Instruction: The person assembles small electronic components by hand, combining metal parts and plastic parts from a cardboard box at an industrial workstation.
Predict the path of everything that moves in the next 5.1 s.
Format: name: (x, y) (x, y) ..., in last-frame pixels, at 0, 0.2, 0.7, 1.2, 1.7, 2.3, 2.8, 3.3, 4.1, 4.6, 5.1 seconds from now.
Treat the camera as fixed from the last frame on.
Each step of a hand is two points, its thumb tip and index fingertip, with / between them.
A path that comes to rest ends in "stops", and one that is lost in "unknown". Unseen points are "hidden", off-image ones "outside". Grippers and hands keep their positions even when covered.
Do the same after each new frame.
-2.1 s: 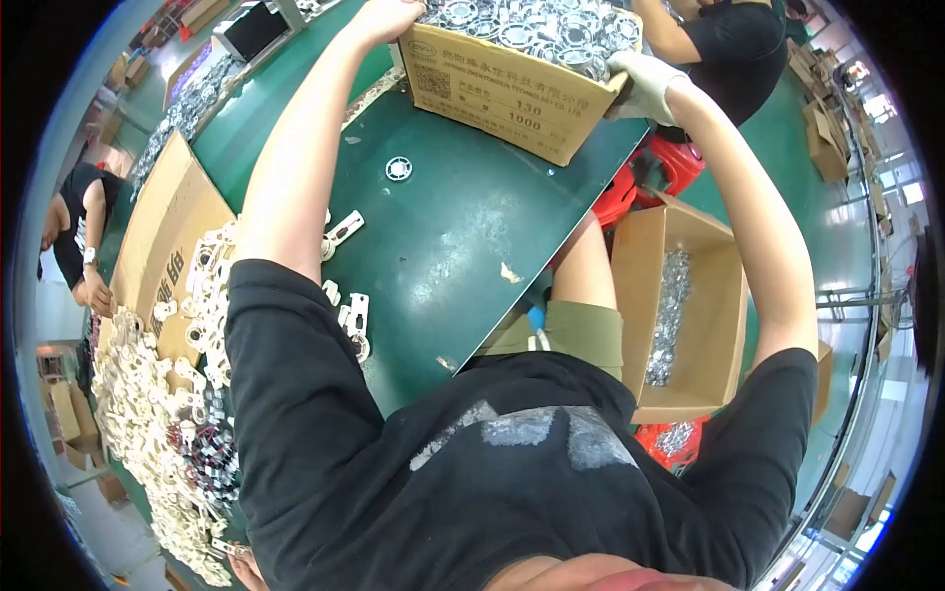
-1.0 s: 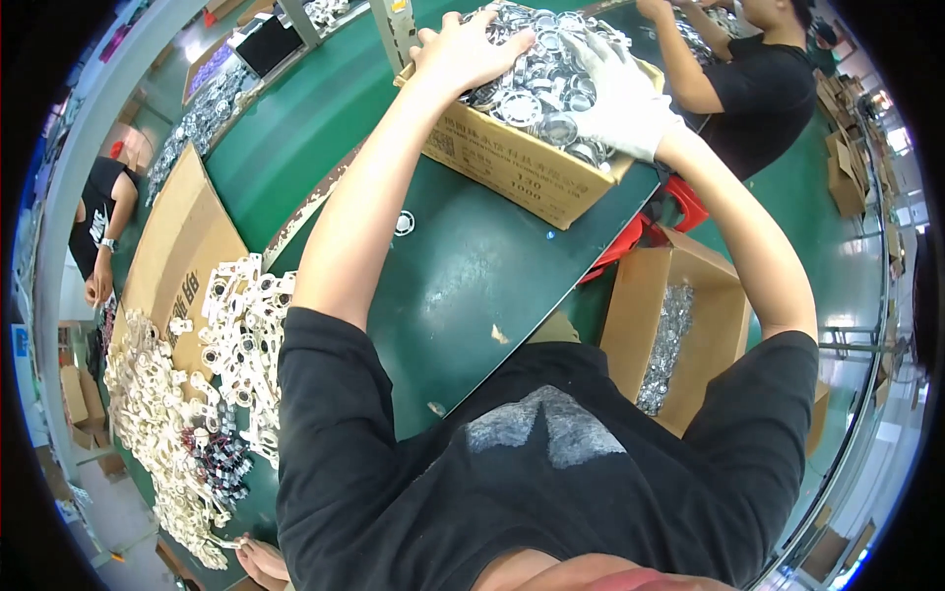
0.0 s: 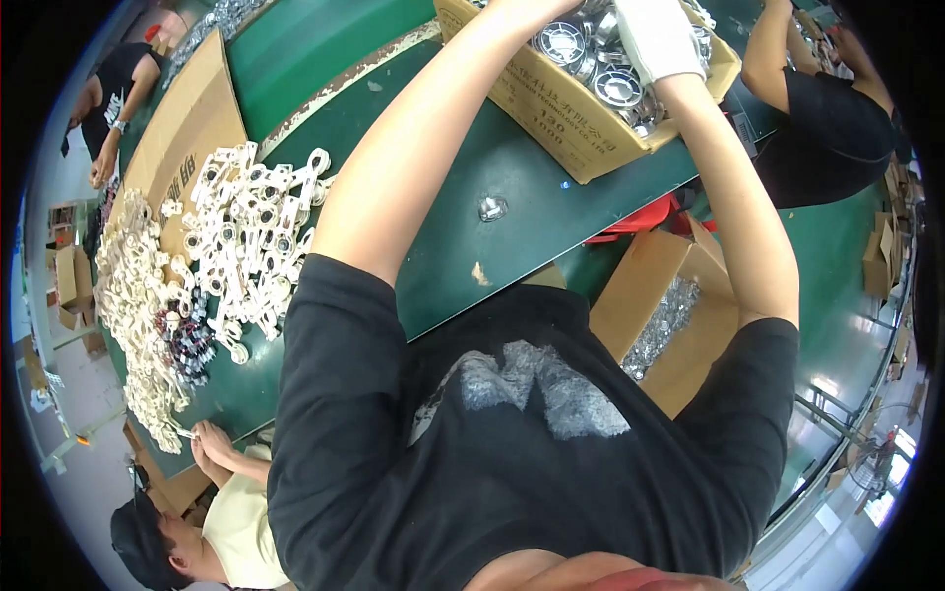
handful of chrome caps: hidden hidden hidden hidden hidden (510, 32) (406, 142) (447, 203) (440, 170) (456, 169) (456, 169)
right hand: outside outside outside outside outside outside (412, 150)/(409, 128) (463, 145)/(441, 125) (505, 274)/(509, 266) (481, 275)/(467, 258) (498, 300)/(494, 293)

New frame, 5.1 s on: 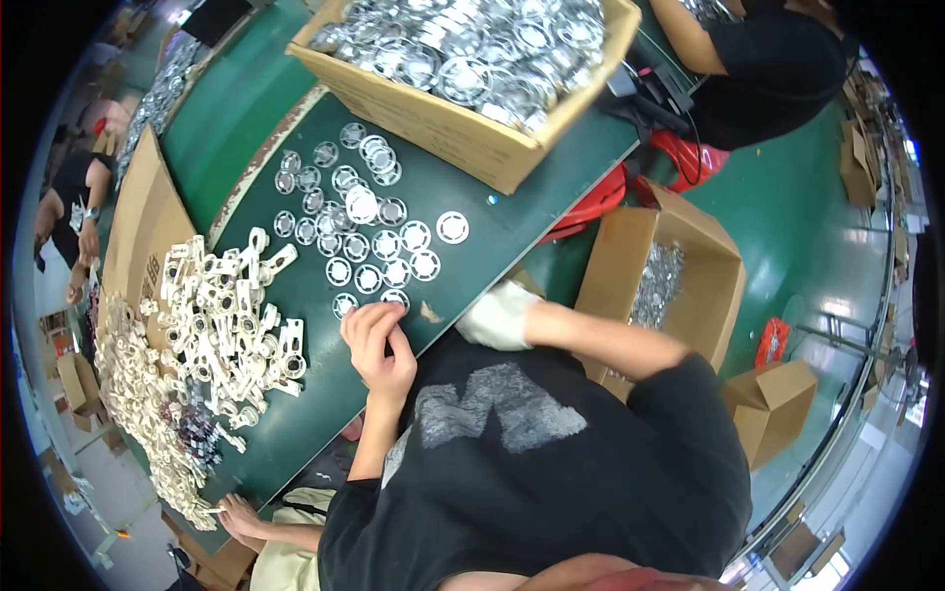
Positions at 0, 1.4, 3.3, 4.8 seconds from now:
cardboard box of chrome caps: (465, 81) (495, 74) (439, 59) (439, 59)
left hand: (391, 324)/(400, 312) (515, 33)/outside (344, 55)/(339, 28) outside
right hand: (466, 324)/(462, 317) (645, 68)/(631, 55) outside outside

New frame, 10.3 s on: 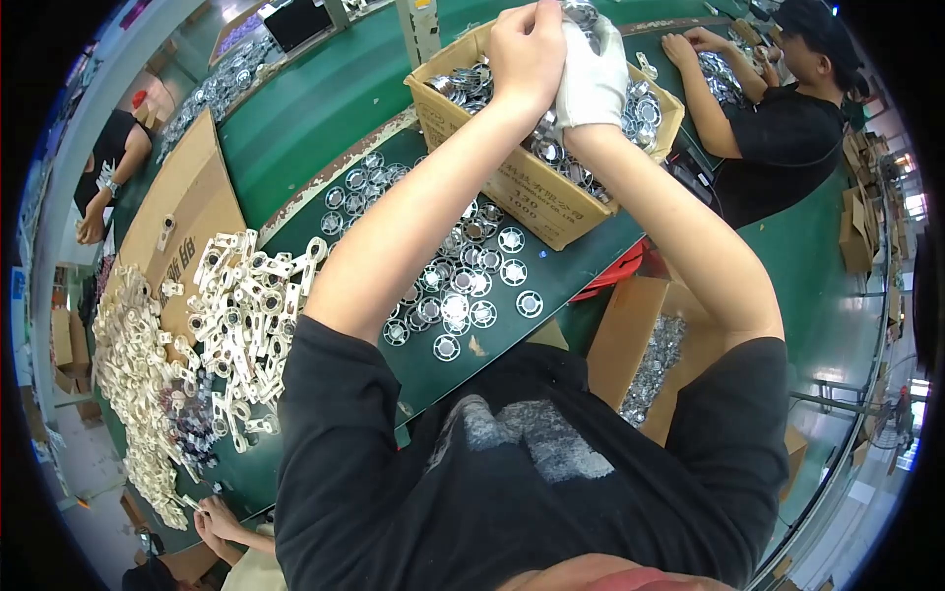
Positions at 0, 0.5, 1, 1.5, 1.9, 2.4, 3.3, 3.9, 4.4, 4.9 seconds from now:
handful of chrome caps: (573, 24) (525, 66) (476, 116) (430, 169) (450, 191) (439, 190) (441, 231) stops
cream plastic fan housing: hidden hidden hidden (332, 363) (332, 363) (332, 363) (332, 363) (339, 344) (349, 339) (445, 293)
left hand: (549, 13)/(549, 11) outside outside (398, 185)/(412, 163) (424, 197)/(431, 178) (416, 191)/(414, 173) (482, 310)/(457, 274) (355, 357)/(334, 343) (375, 349)/(338, 317) (425, 347)/(396, 337)
right hand: (556, 37)/(561, 23) outside outside (414, 195)/(424, 161) (436, 204)/(444, 173) (445, 199)/(441, 173) (503, 215)/(483, 202) (526, 267)/(519, 239) (455, 299)/(419, 278) (455, 307)/(457, 283)

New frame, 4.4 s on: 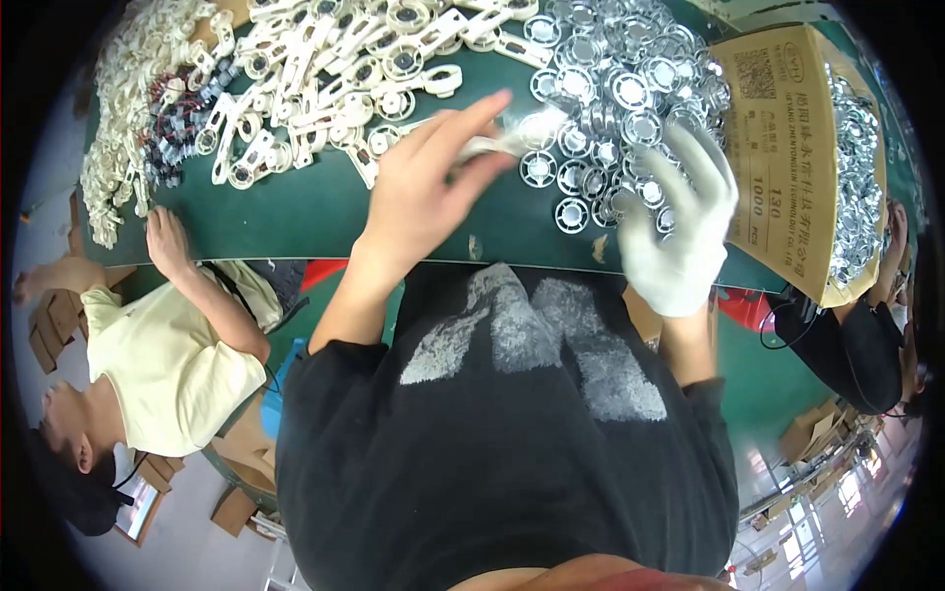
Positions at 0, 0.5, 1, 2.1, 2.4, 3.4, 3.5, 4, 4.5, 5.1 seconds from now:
cream plastic fan housing: (509, 137) (642, 185) (611, 170) (594, 199) (591, 196) (607, 198) (589, 182) (574, 73) hidden hidden
round chrome cap: (537, 168) (537, 175) (517, 156) (577, 194) (574, 190) (580, 205) (580, 206) (539, 52) hidden hidden
cream plastic fan housing: hidden hidden hidden hidden hidden hidden hidden outside outside (635, 167)
left hand: (506, 164)/(505, 96) (540, 198)/(522, 163) (503, 195)/(507, 174) (589, 234)/(593, 155) (570, 223)/(576, 149) (578, 236)/(600, 174) (583, 250)/(590, 134) (552, 35)/(543, 27) (526, 10)/outside (542, 180)/(552, 136)
right hand: (643, 198)/(651, 153) (624, 199)/(642, 177) (609, 185)/(618, 167) (585, 220)/(583, 188) (591, 207)/(593, 184) (573, 231)/(570, 216) (561, 222)/(558, 202) (598, 180)/(620, 122) (621, 188)/(617, 143) (611, 184)/(618, 169)

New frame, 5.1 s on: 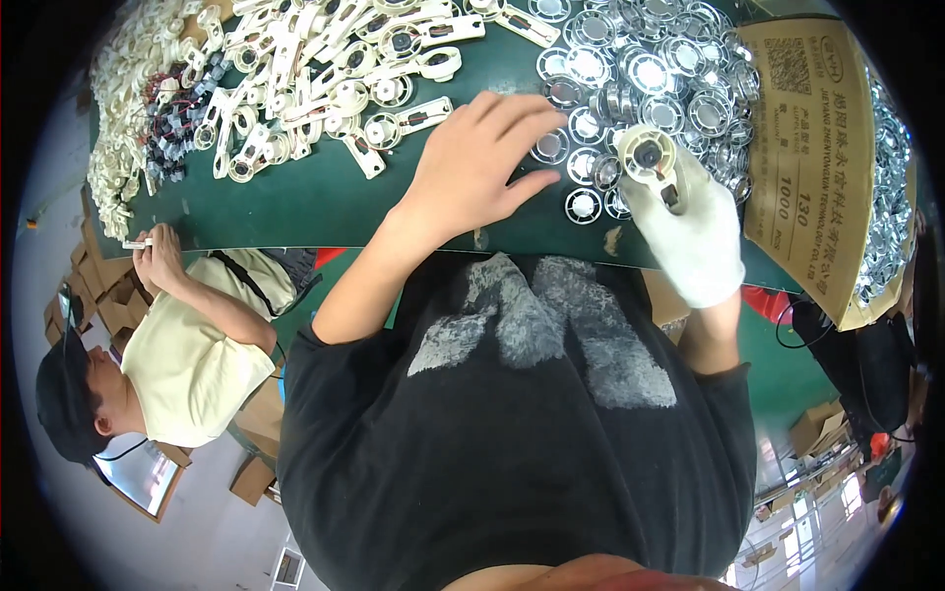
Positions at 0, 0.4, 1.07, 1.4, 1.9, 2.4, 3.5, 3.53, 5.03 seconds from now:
cream plastic fan housing: (651, 161) (618, 204) (622, 213) (601, 198) (600, 31) hidden hidden hidden hidden
round chrome cap: (549, 145) (598, 186) (591, 202) (587, 209) (574, 16) hidden hidden hidden hidden
cream plastic fan housing: hidden hidden hidden hidden hidden outside (611, 170) (613, 172) (623, 226)
left hand: (551, 170)/(561, 124) (593, 226)/(611, 147) (598, 255)/(633, 181) (609, 229)/(624, 172) (598, 56)/(629, 17) outside (596, 180)/(615, 118) (601, 190)/(616, 127) (588, 238)/(609, 210)
right hand: (623, 178)/(632, 161) (615, 217)/(614, 206) (577, 221)/(584, 228) (562, 225)/(583, 202) (617, 194)/(655, 113) (645, 177)/(686, 109) (632, 187)/(635, 136) (627, 197)/(632, 144) (617, 229)/(620, 206)

